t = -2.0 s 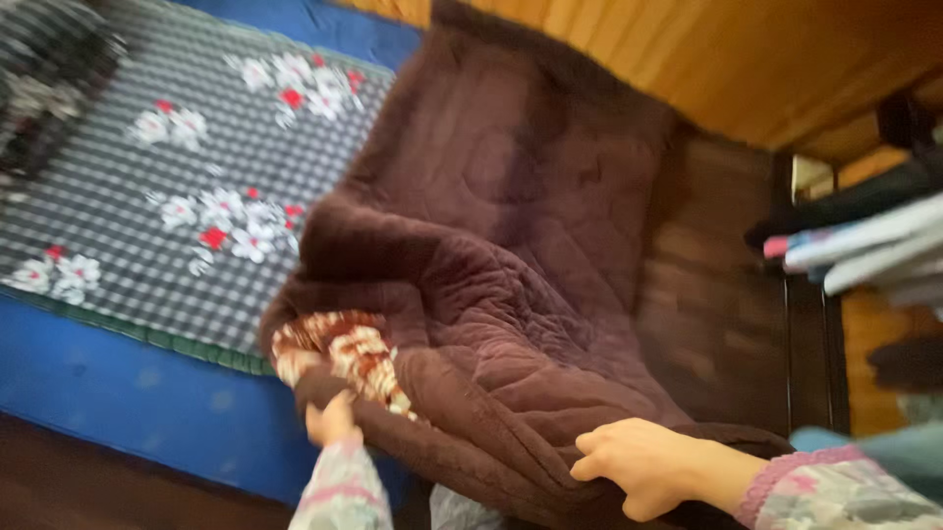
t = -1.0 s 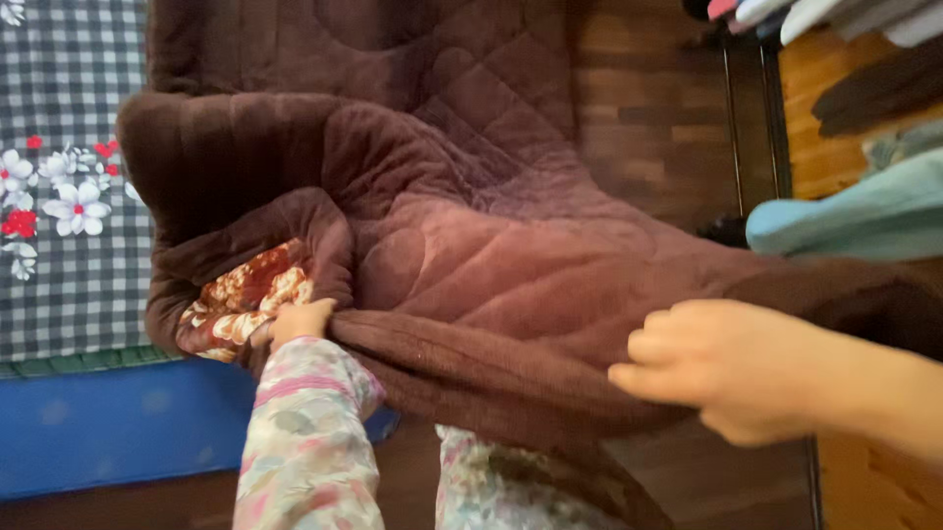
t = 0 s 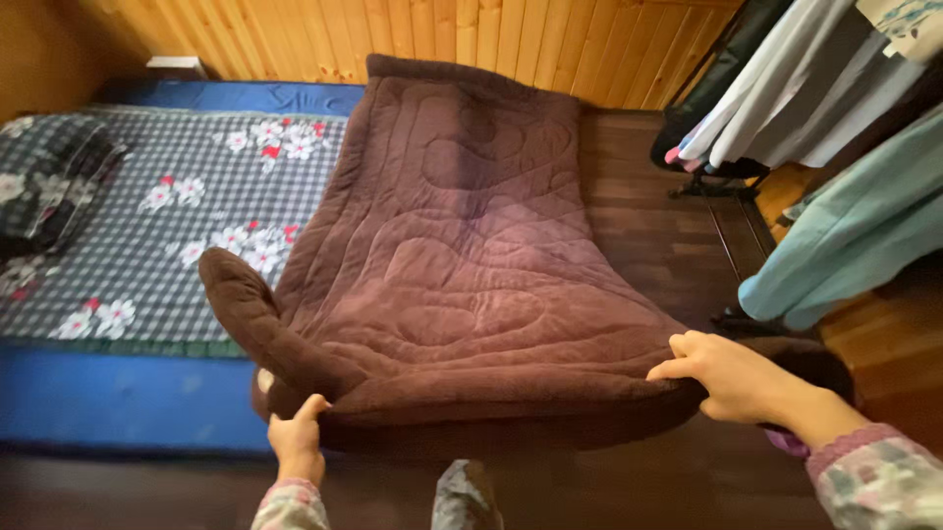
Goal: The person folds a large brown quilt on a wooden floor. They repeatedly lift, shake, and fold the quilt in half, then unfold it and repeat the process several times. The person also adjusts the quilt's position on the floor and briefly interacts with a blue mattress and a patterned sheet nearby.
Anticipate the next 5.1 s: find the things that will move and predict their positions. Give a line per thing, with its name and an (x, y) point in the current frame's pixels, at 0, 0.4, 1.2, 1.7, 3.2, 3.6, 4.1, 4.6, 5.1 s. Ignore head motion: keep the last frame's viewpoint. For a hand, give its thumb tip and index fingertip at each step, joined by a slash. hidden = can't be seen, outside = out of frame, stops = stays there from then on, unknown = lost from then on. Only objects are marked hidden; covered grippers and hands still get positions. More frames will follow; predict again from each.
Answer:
large brown quilt: (464, 272) (463, 307) (449, 272) (449, 272) (423, 269) (400, 296) (393, 230) stops
left hand: (325, 393)/(303, 381) outside outside/(272, 528) (305, 382)/(329, 401) (282, 302)/(280, 319) (236, 354)/(237, 355) (255, 388)/(259, 385) (274, 334)/(282, 326) (313, 363)/(324, 355)
right hand: (710, 395)/(648, 377) outside/(729, 524) (430, 459)/(427, 442) (306, 342)/(284, 309) (421, 315)/(434, 328) (418, 309)/(429, 311) (411, 373)/(413, 368) (395, 305)/(388, 302) (458, 371)/(454, 365)

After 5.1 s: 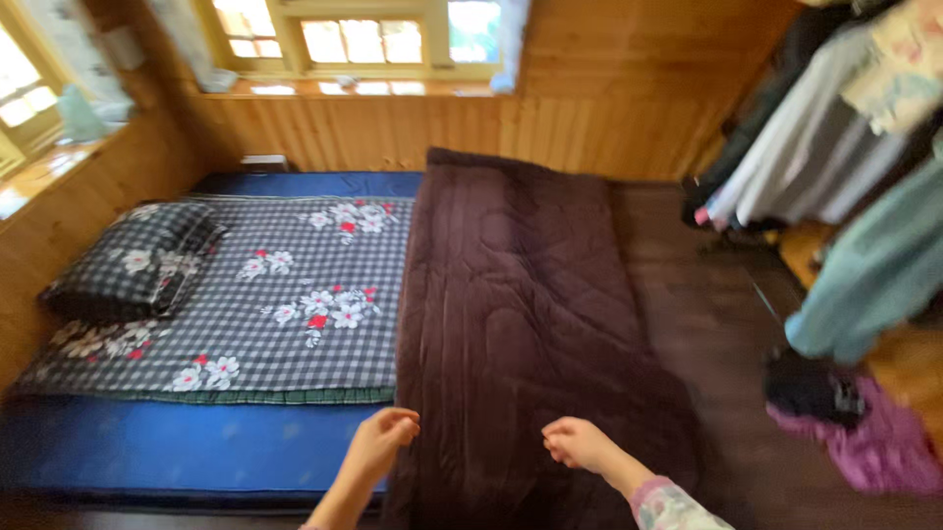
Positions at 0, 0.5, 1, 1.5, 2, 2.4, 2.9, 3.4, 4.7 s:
left hand: (412, 419)/(418, 415) (517, 507)/(526, 504) outside (725, 522)/(730, 523) (803, 410)/(804, 413) (769, 347)/(765, 348) (721, 262)/(718, 265) (663, 185)/(660, 189) (536, 114)/(536, 117)
right hand: (551, 434)/(544, 430) outside outside outside (914, 430)/(895, 428) (834, 317)/(819, 321) (757, 240)/(747, 246) (674, 187)/(668, 195) (553, 112)/(552, 119)

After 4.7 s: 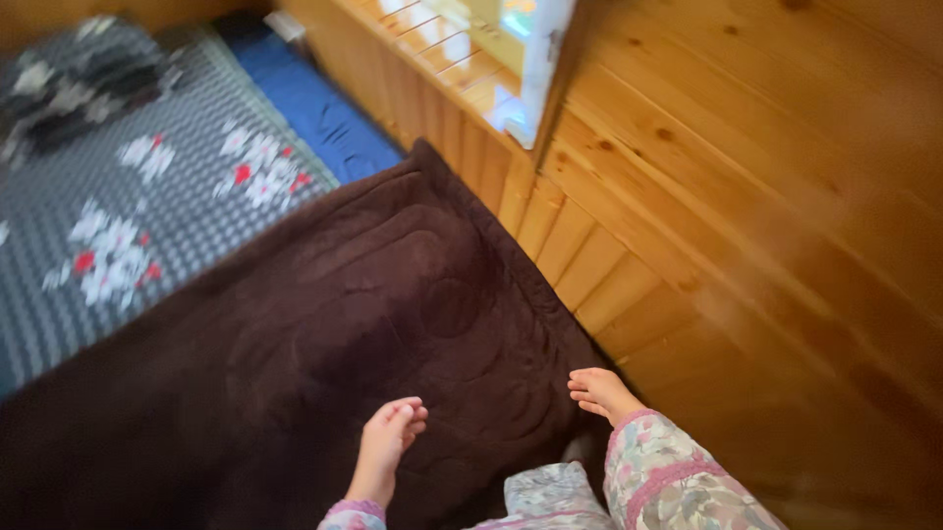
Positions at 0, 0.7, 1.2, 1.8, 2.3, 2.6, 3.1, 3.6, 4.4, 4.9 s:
large brown quilt: (332, 368) (332, 368) (332, 368) (293, 215) (289, 228) (283, 228) (267, 244) (256, 279) (146, 358) (146, 358)
left hand: (406, 409)/(418, 404) (426, 343)/(431, 338) (304, 313)/(307, 316) (269, 265)/(278, 282) (319, 278)/(324, 292) (302, 295)/(296, 305) (303, 245)/(302, 246) (338, 270)/(339, 270) (343, 305)/(347, 304) (264, 324)/(268, 320)
right hand: (574, 373)/(569, 375) (497, 266)/(496, 266) (371, 247)/(367, 239) (387, 208)/(364, 203) (411, 195)/(402, 195) (400, 220)/(402, 206) (403, 210)/(425, 210) (454, 250)/(471, 233) (445, 255)/(449, 248) (316, 257)/(311, 264)

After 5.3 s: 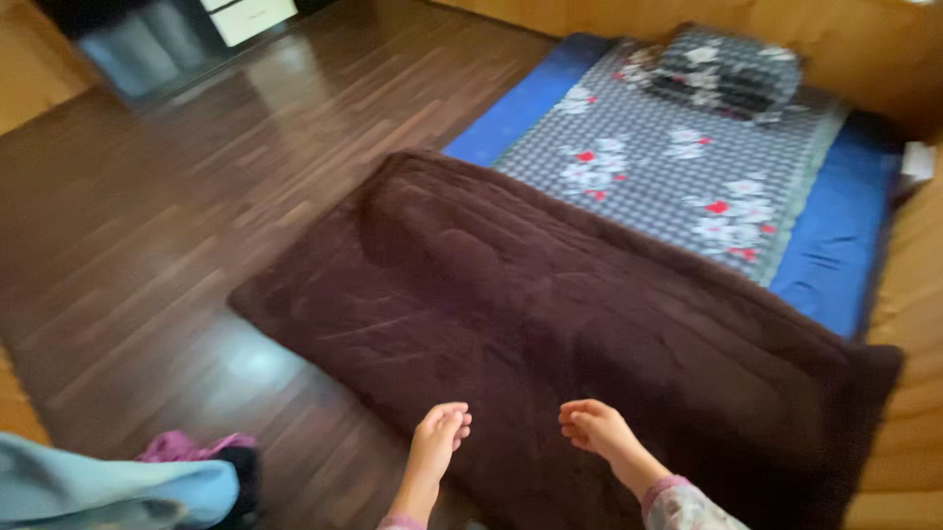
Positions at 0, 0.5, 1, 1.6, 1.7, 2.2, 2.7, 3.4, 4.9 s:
left hand: (455, 415)/(465, 409) (355, 353)/(364, 349) (296, 324)/(311, 318) (222, 268)/(236, 266) (216, 252)/(231, 251) (206, 156)/(221, 159) (225, 99)/(235, 105) (278, 33)/(286, 39) outside
right hand: (575, 416)/(562, 413) (506, 316)/(498, 318) (399, 283)/(394, 290) (242, 269)/(239, 277) (225, 263)/(222, 269) (220, 173)/(219, 181) (316, 96)/(316, 103) (355, 65)/(357, 71) (449, 34)/(449, 38)

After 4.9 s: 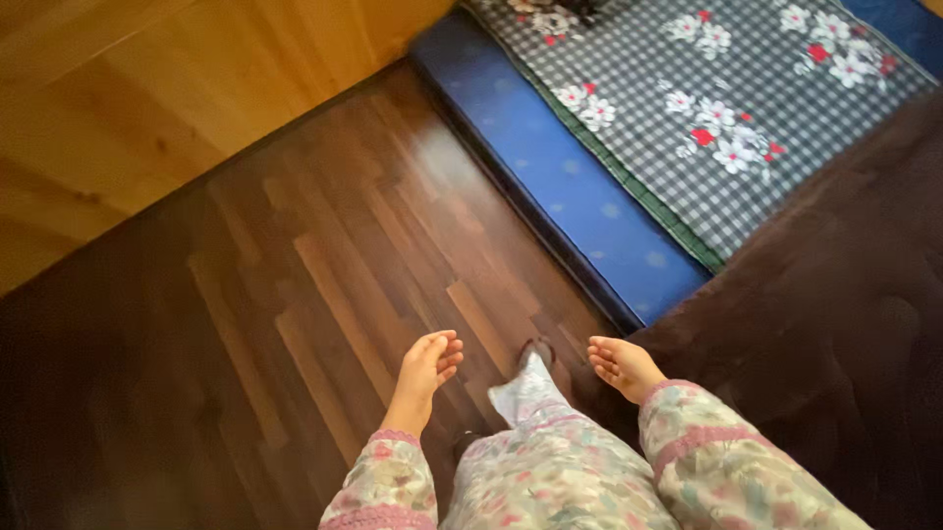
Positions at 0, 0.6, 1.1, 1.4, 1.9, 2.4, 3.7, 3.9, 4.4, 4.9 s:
large brown quilt: (832, 339) (832, 339) (832, 339) (832, 339) (832, 339) (832, 339) (832, 339) (832, 339) (832, 339) (807, 309)
left hand: (439, 340)/(452, 337) (487, 177)/(497, 182) (561, 93)/(567, 106) (607, 76)/(611, 90) (685, 72)/(686, 89) (793, 138)/(785, 157) (805, 145)/(791, 159) (757, 155)/(742, 166) (820, 220)/(814, 223) (910, 193)/(891, 203)
right hand: (603, 340)/(597, 343) (668, 259)/(663, 261) (662, 276)/(657, 273) (627, 270)/(622, 271) (699, 285)/(692, 285) (715, 359)/(711, 355) (664, 246)/(664, 247) (644, 260)/(642, 260) (678, 367)/(669, 366) (716, 420)/(683, 405)

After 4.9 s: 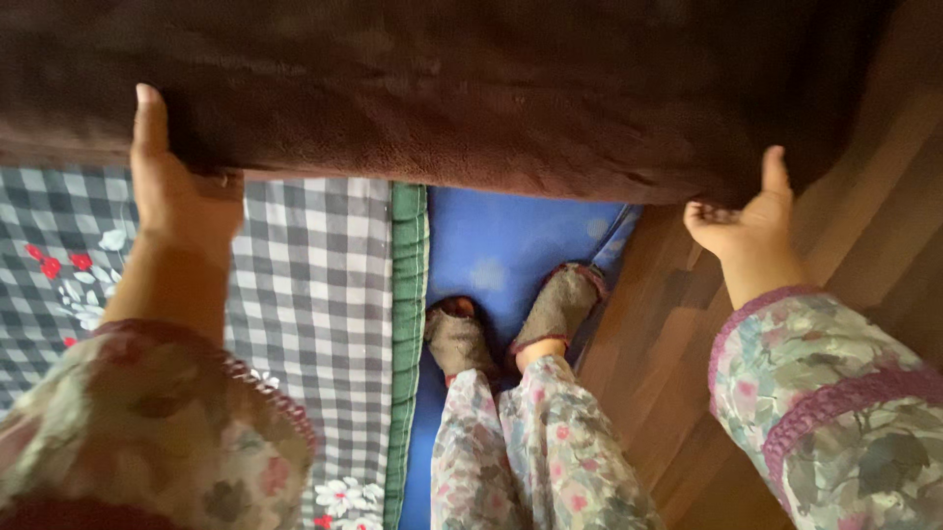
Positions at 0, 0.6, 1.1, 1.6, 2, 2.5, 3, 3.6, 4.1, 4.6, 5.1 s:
large brown quilt: (435, 88) outside outside outside outside outside outside (350, 172) (341, 167) (337, 30) (337, 30)
left hand: (145, 92)/(182, 95) (30, 80)/(66, 71) outside outside outside unknown
right hand: (782, 145)/(725, 183) outside outside outside outside unknown

